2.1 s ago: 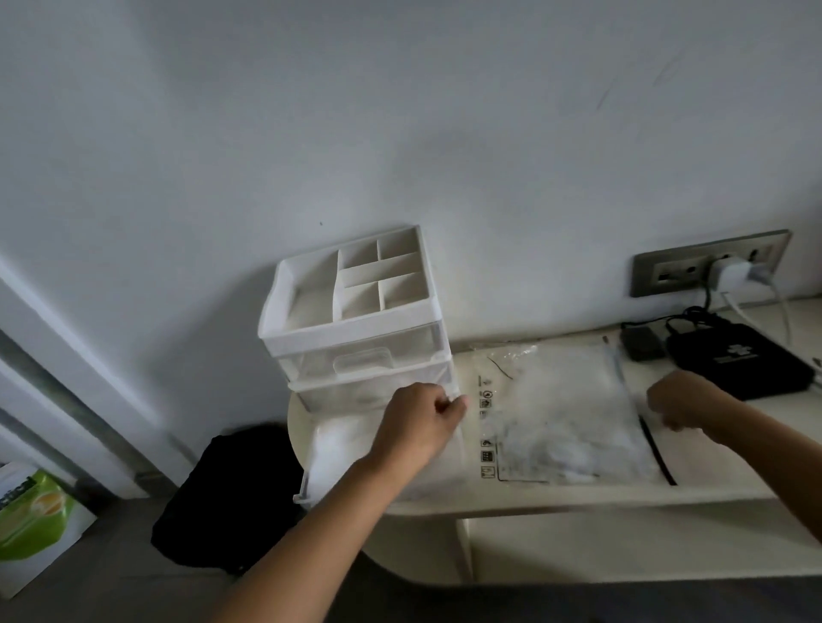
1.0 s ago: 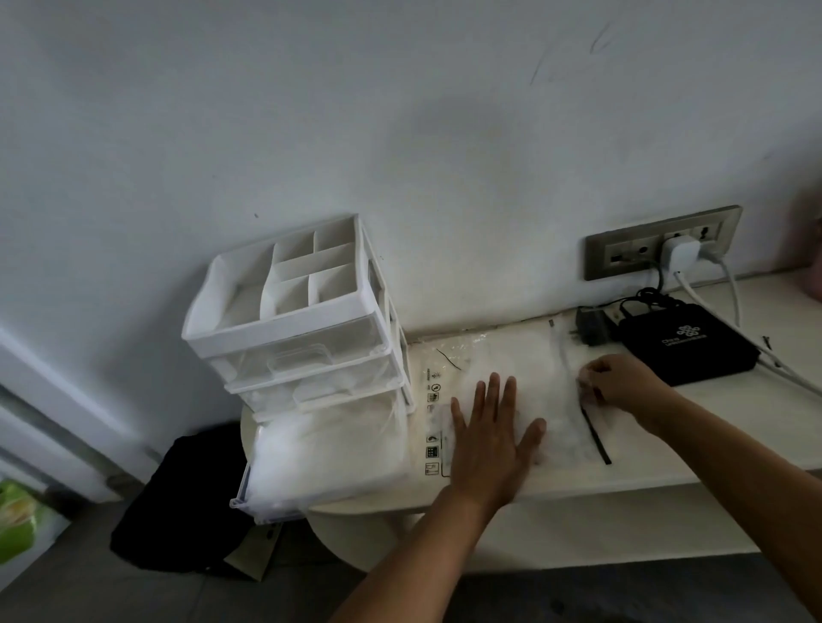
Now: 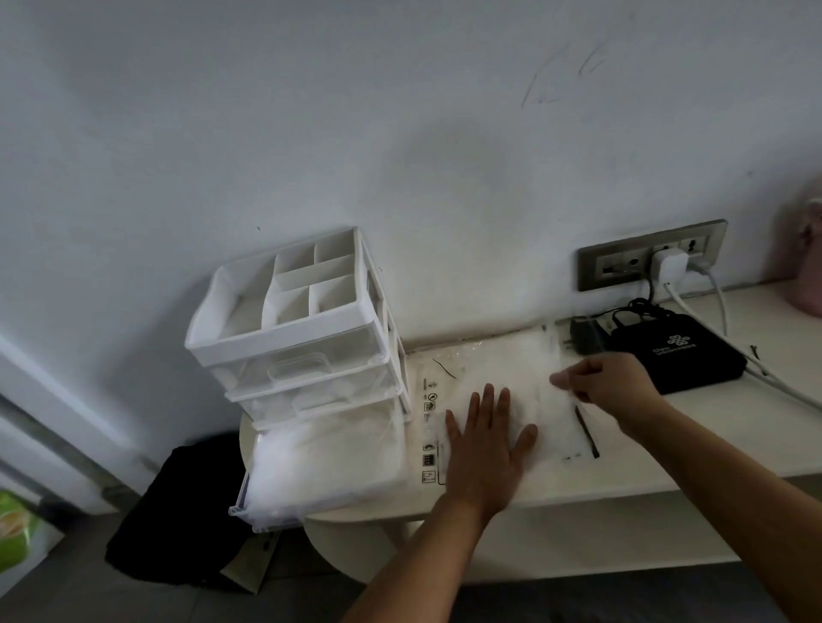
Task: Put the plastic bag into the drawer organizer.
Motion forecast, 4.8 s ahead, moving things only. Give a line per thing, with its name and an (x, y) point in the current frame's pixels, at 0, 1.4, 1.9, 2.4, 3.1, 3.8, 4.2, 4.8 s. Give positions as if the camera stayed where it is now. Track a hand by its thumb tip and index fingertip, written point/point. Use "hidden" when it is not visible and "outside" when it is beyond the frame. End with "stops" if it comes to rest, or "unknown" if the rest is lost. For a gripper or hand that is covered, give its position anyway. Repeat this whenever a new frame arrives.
thin translucent plastic bag: (550, 405) (525, 411) (355, 453) (324, 440) (310, 466) (329, 459) (344, 468) hidden
left hand: (536, 430)/(503, 385) (455, 392)/(459, 387) (348, 396)/(355, 400) (296, 406)/(299, 424) (283, 407)/(279, 405) (322, 487)/(315, 438) (324, 480)/(319, 431) (400, 397)/(374, 430)
right hand: (552, 376)/(561, 380) (500, 325)/(483, 352) (367, 414)/(375, 396) (358, 350)/(359, 347) (311, 474)/(298, 451) (313, 466)/(322, 398) (316, 448)/(329, 424) (573, 398)/(578, 405)

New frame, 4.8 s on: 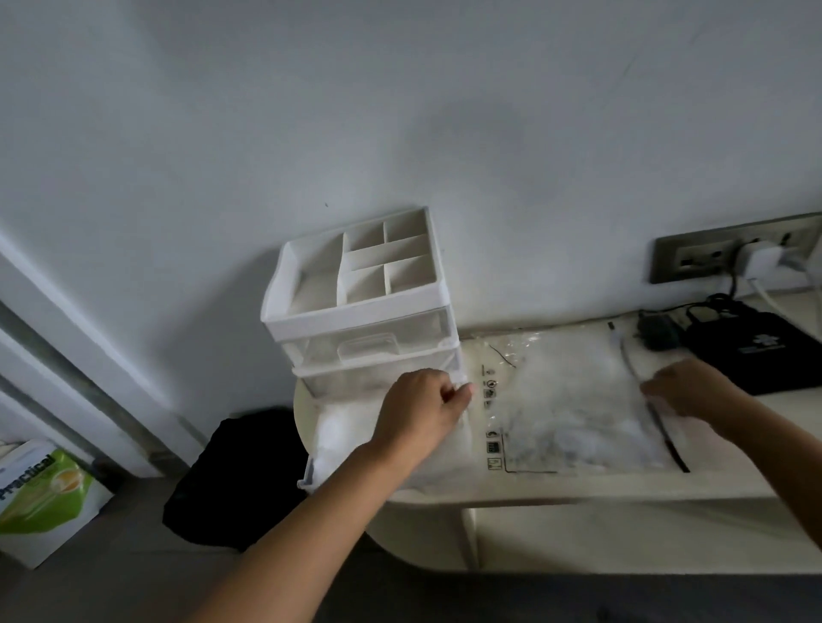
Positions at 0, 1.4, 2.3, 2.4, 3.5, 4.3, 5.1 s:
thin translucent plastic bag: hidden (710, 364) (684, 432) (675, 428) (391, 434) (386, 449) (391, 442)
left hand: (477, 382)/(451, 414) (603, 430)/(562, 386) (606, 373)/(643, 397) (628, 397)/(644, 405) (361, 399)/(359, 415) (375, 411)/(373, 409) (385, 459)/(364, 412)
right hand: (650, 394)/(655, 402) (715, 296)/(700, 314) (646, 358)/(663, 335) (647, 352)/(666, 330) (412, 412)/(373, 404) (380, 455)/(355, 422) (386, 468)/(387, 400)

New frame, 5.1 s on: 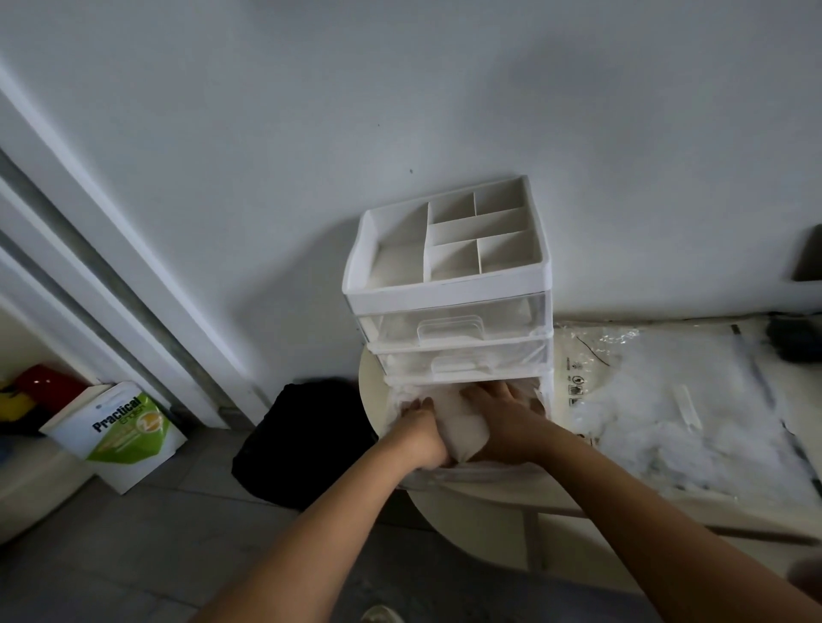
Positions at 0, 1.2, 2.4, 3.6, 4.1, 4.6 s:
thin translucent plastic bag: hidden hidden outside (733, 415) (631, 399) (534, 444)
left hand: (451, 447)/(430, 395) (690, 409)/(669, 407) (726, 450)/(666, 394) (702, 360)/(707, 365) (582, 320)/(574, 338) (527, 358)/(523, 371)
right hand: (454, 458)/(456, 386) outside/(789, 405) outside (712, 374)/(715, 326) (674, 363)/(694, 344) (510, 377)/(516, 361)

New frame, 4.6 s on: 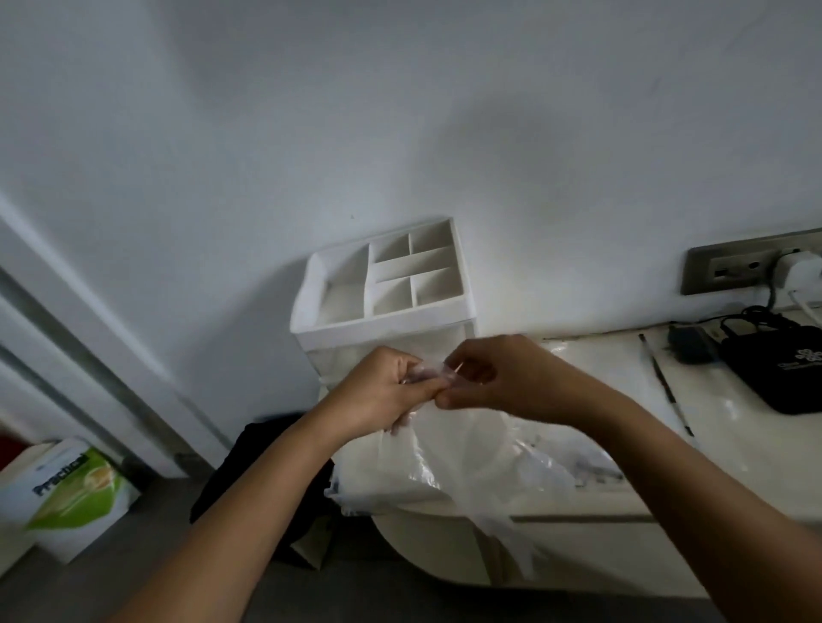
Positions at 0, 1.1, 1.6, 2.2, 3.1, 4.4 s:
thin translucent plastic bag: (462, 456) (394, 461) (394, 455) (415, 448) hidden hidden
left hand: (453, 380)/(452, 392) (371, 413)/(363, 437) (353, 398)/(333, 401) (410, 473)/(403, 423) (455, 394)/(443, 401) (658, 412)/(650, 413)
right hand: (437, 398)/(444, 383) (406, 419)/(393, 412) (404, 456)/(426, 425) (399, 467)/(416, 388) (658, 429)/(696, 389) (724, 297)/(686, 323)

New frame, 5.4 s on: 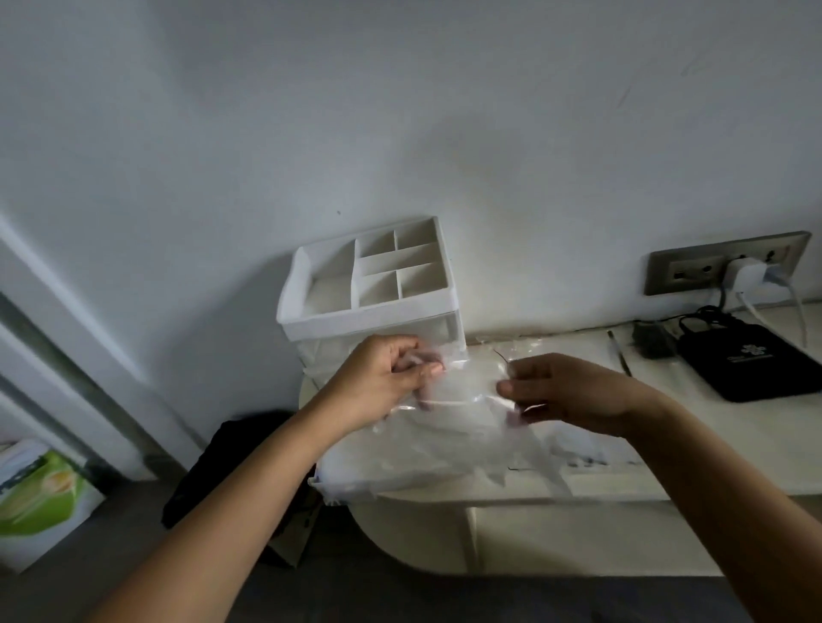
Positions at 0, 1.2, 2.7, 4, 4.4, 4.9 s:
thin translucent plastic bag: (462, 417) (404, 437) hidden hidden hidden hidden
thin translucent plastic bag: hidden hidden hidden (664, 374) (706, 390) (764, 390)
left hand: (444, 365)/(445, 368) (381, 427)/(385, 418) (488, 382)/(466, 416) (594, 432)/(554, 394) (608, 405)/(591, 390) (621, 329)/(671, 370)
right hand: (492, 400)/(495, 407) (381, 454)/(367, 426) (655, 395)/(669, 379) (710, 343)/(705, 350) (735, 341)/(727, 346) (729, 331)/(728, 302)

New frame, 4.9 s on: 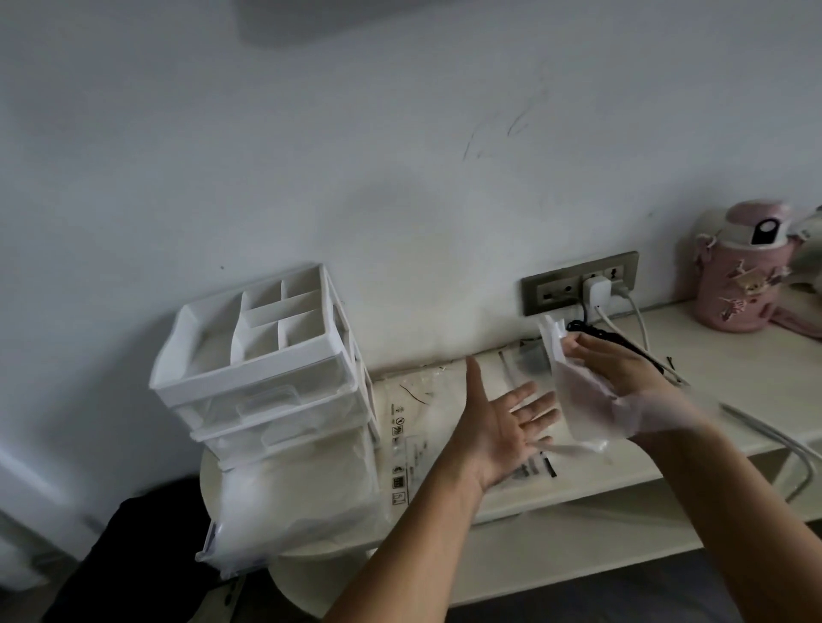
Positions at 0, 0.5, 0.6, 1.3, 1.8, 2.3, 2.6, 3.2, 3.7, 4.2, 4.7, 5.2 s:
thin translucent plastic bag: (593, 396) (555, 434) (556, 437) (465, 459) (390, 487) (327, 469) (298, 483) (288, 489) (295, 486) (307, 487) (308, 494) hidden
left hand: (483, 355)/(539, 385) (493, 405)/(533, 407) (494, 424)/(512, 424) (409, 472)/(424, 416) (337, 491)/(337, 414) (289, 505)/(281, 497) (241, 466)/(239, 490) (241, 473)/(243, 474) (263, 472)/(271, 464) (292, 512)/(270, 449) (286, 527)/(275, 473) (338, 427)/(311, 463)
right hand: (564, 347)/(559, 323) (529, 364)/(522, 386) (528, 366)/(536, 396) (422, 401)/(428, 429) (343, 445)/(341, 453) (334, 406)/(336, 434) (340, 420)/(342, 434) (296, 484)/(290, 463) (279, 500)/(275, 462) (288, 521)/(305, 430) (292, 502)/(305, 446) (527, 404)/(530, 409)

